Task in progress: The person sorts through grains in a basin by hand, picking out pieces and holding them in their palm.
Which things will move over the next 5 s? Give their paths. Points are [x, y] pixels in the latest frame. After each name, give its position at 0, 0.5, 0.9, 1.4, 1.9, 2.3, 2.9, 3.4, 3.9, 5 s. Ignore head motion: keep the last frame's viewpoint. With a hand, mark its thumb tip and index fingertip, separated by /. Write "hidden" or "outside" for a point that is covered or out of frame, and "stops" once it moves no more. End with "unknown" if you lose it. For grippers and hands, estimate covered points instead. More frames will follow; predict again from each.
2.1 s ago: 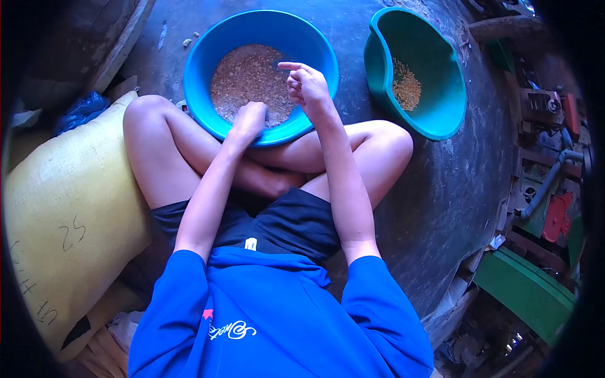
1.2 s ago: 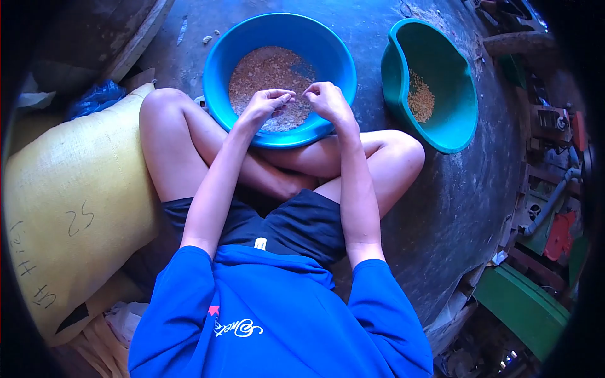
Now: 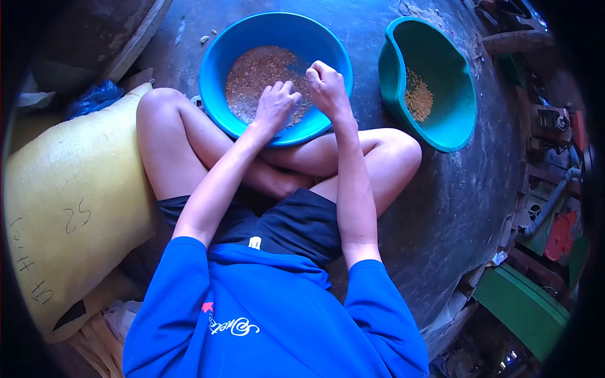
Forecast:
left hand: [296, 104]/[294, 97] [294, 111]/[291, 109] [291, 108]/[291, 108] [299, 96]/[298, 94] [304, 84]/[305, 81] [263, 60]/[263, 60] [276, 78]/[278, 74] [276, 73]/[274, 69] [281, 75]/[285, 71] [323, 84]/[320, 79]
right hand: [311, 69]/[311, 75] [347, 62]/[345, 70] [349, 60]/[341, 70] [321, 67]/[314, 82] [307, 72]/[302, 89] [323, 63]/[323, 77] [337, 58]/[329, 70] [333, 58]/[326, 71] unknown

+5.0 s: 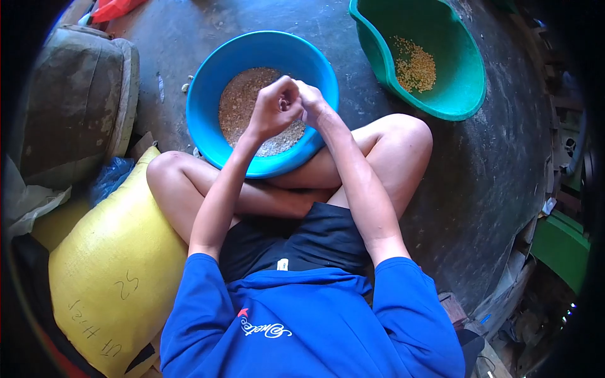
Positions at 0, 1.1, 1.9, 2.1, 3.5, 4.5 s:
left hand: [300, 100]/[295, 97] [294, 117]/[294, 109] [286, 101]/[287, 95] [258, 100]/[263, 96] [225, 114]/[228, 112] [257, 121]/[259, 115]
right hand: [292, 77]/[284, 88] [307, 67]/[296, 82] [287, 81]/[280, 96] [288, 82]/[287, 95] [285, 82]/[287, 97] [276, 93]/[280, 108]

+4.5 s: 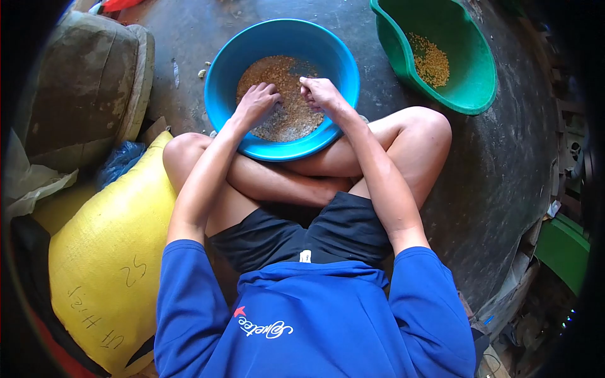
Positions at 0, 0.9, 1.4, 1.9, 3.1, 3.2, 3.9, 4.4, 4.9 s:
left hand: [278, 107]/[280, 101] [292, 106]/[294, 98] [269, 109]/[266, 104] [271, 103]/[270, 99] [287, 95]/[296, 87] [273, 102]/[278, 97] [257, 131]/[263, 127] [279, 111]/[279, 107] [289, 98]/[288, 91]
right hand: [300, 79]/[303, 94] [297, 84]/[292, 104] [301, 79]/[302, 94] [299, 83]/[299, 100] [301, 81]/[291, 97] [301, 81]/[292, 97] [300, 80]/[295, 96] [294, 88]/[291, 105] [291, 91]/[285, 106]

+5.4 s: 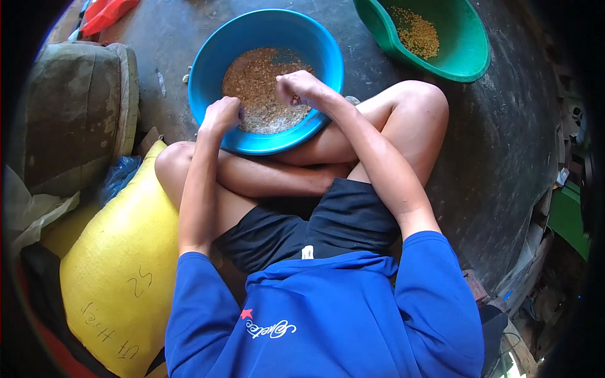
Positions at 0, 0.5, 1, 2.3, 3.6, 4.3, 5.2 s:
left hand: [235, 120]/[239, 117] [238, 114]/[238, 111] [270, 92]/[270, 93] [263, 99]/[262, 98] [255, 124]/[254, 120] [254, 124]/[256, 121] [240, 118]/[238, 114]
right hand: [276, 77]/[279, 90] [275, 78]/[279, 91] [272, 81]/[270, 101] [273, 82]/[270, 101] [271, 87]/[273, 104] stops

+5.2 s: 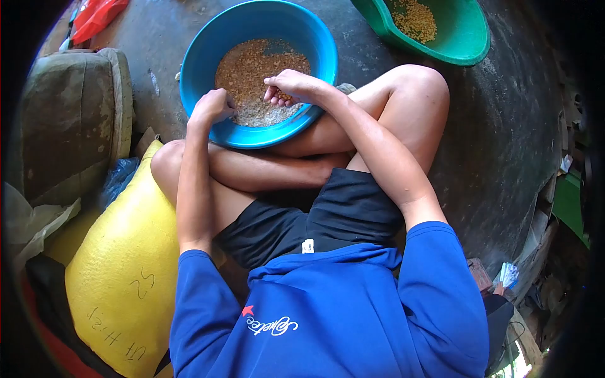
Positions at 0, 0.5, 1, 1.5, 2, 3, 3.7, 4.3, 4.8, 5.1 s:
handful of yellow corn kernels: [283, 95] [282, 95] [282, 95] [282, 95] [280, 96] [281, 93] [280, 94] [285, 85] [289, 78] [292, 74]
left hand: [234, 112]/[232, 108] [226, 115]/[228, 112] [227, 116]/[230, 114] [231, 113]/[228, 111] [264, 87]/[262, 90] [252, 112]/[255, 110] [265, 84]/[266, 85] [234, 87]/[233, 80] [234, 83]/[238, 77] [234, 89]/[238, 84]
right hand: [263, 81]/[266, 100] [264, 81]/[266, 99] [265, 81]/[267, 99] [265, 81]/[267, 100] [264, 76]/[261, 97] [265, 76]/[265, 98] [263, 75]/[262, 95] [268, 89]/[278, 107] [279, 58]/[271, 70] [283, 63]/[268, 67]

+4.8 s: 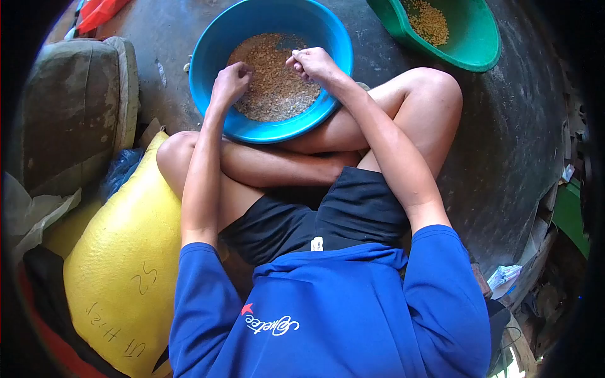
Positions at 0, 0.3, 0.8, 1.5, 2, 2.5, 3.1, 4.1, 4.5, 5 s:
handful of yellow corn kernels: [303, 74] [306, 70] [306, 79] [307, 93] [321, 81] [311, 87] [300, 93] [322, 72] [307, 88] [305, 89]
left hand: [246, 75]/[250, 70] [245, 82]/[250, 77] [248, 103]/[251, 99] [291, 87]/[294, 77] [288, 110]/[291, 105] [290, 96]/[284, 92] [275, 71]/[282, 65] [247, 85]/[246, 80] [275, 76]/[279, 63] [255, 71]/[257, 69]
right hand: [293, 52]/[285, 65] [297, 58]/[282, 61] [298, 59]/[289, 63] [294, 67]/[290, 86] [315, 53]/[310, 70] [306, 63]/[299, 81] [298, 66]/[288, 84] [324, 44]/[317, 61] [304, 62]/[286, 76] [299, 64]/[285, 78]

